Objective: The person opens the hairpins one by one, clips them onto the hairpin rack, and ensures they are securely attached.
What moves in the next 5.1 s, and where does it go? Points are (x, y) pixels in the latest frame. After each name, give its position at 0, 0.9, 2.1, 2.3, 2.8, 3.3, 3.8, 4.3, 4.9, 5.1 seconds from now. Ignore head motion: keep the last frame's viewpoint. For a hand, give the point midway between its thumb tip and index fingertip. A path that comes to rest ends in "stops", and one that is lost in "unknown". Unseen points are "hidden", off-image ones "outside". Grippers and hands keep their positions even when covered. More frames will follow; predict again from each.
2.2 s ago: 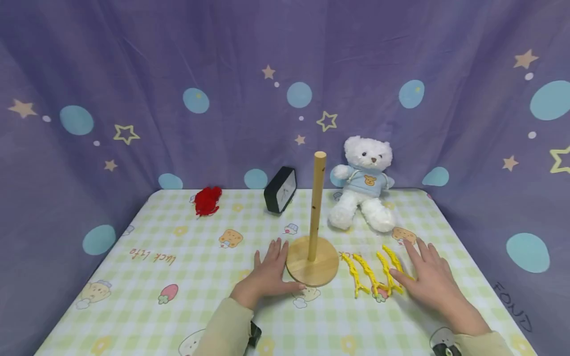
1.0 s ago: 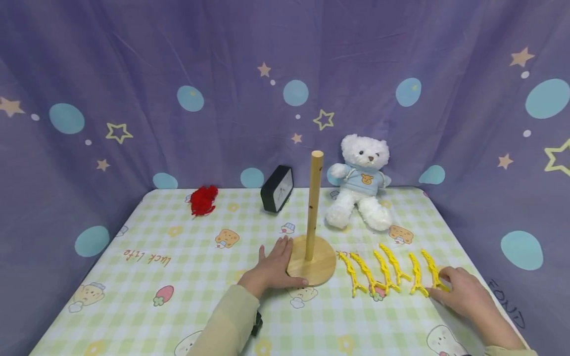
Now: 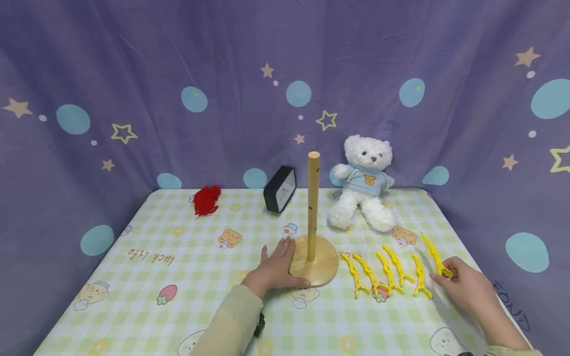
yellow hair clip: (435, 255) (353, 234) (315, 238) (313, 239) (316, 242) stops
right hand: (430, 270) (362, 241) (319, 240) (318, 241) (325, 237) (357, 247) (386, 256) (404, 271) (411, 282) (410, 288)

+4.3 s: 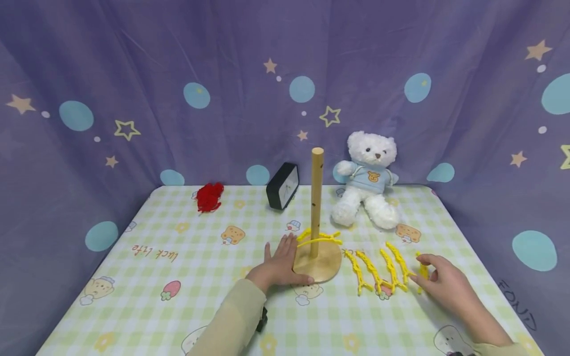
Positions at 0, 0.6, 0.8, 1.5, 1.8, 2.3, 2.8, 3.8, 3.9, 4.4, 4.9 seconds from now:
yellow hair clip: (424, 271) (424, 271) (424, 271) (425, 273) (424, 272) (419, 254) (394, 234) (349, 228) (346, 228) (326, 226) (316, 231)
right hand: (407, 268) (415, 280) (414, 286) (415, 288) (415, 286) (413, 269) (393, 248) (359, 234) (355, 233) (334, 229) (323, 232)

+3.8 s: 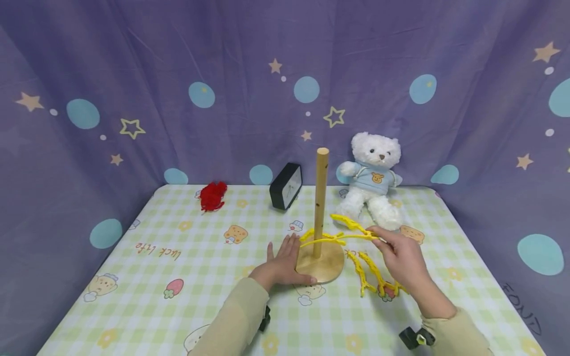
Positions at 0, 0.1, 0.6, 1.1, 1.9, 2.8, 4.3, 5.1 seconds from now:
yellow hair clip: (353, 228) (350, 228) (329, 227) (320, 231) stops
right hand: (362, 235) (359, 234) (337, 229) (326, 233) (335, 237) (389, 258) (399, 276) (400, 279)

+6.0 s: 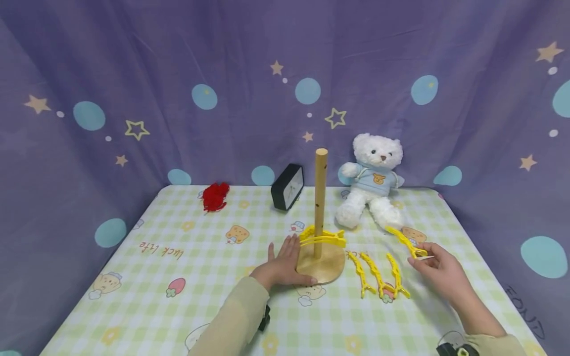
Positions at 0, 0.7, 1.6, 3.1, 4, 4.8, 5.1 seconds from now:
yellow hair clip: (406, 242) (363, 228) (323, 228) (322, 233) stops
yellow hair clip: (396, 274) (396, 274) (396, 274) (396, 274) (396, 275) (396, 258) (383, 236)
right hand: (403, 251) (373, 230) (329, 229) (390, 273) (387, 293) (392, 267) (391, 243)

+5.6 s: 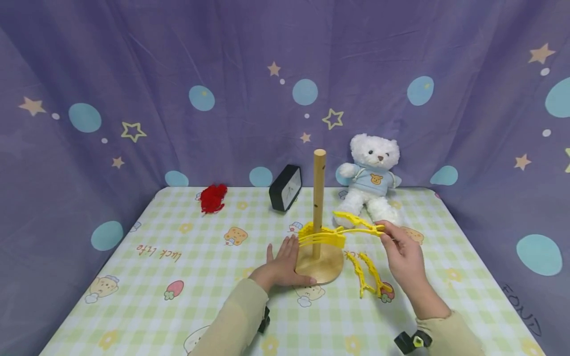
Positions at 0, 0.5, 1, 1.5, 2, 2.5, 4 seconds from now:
yellow hair clip: (359, 224) (328, 224) (322, 229) stops
yellow hair clip: (375, 273) (375, 273) (375, 273) (375, 273) (375, 273) (374, 272) (368, 239)
right hand: (372, 228) (339, 223) (333, 224) (349, 240) (365, 269) (369, 288) (377, 247)

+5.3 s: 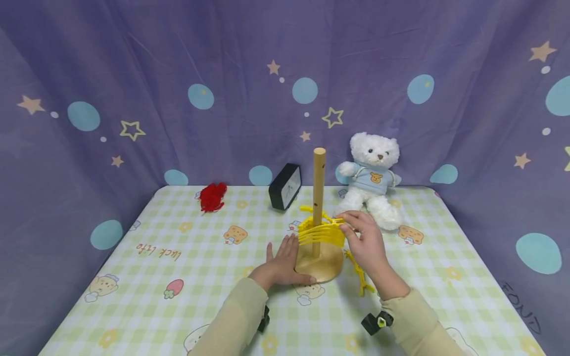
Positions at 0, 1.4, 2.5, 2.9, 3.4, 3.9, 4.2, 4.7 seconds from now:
yellow hair clip: (360, 274) (360, 274) (360, 271) (359, 271) (359, 266) (365, 235) (377, 222) (354, 216)
right hand: (331, 220) (354, 278) (353, 289) (354, 292) (356, 282) (371, 244) (388, 226) (365, 219)

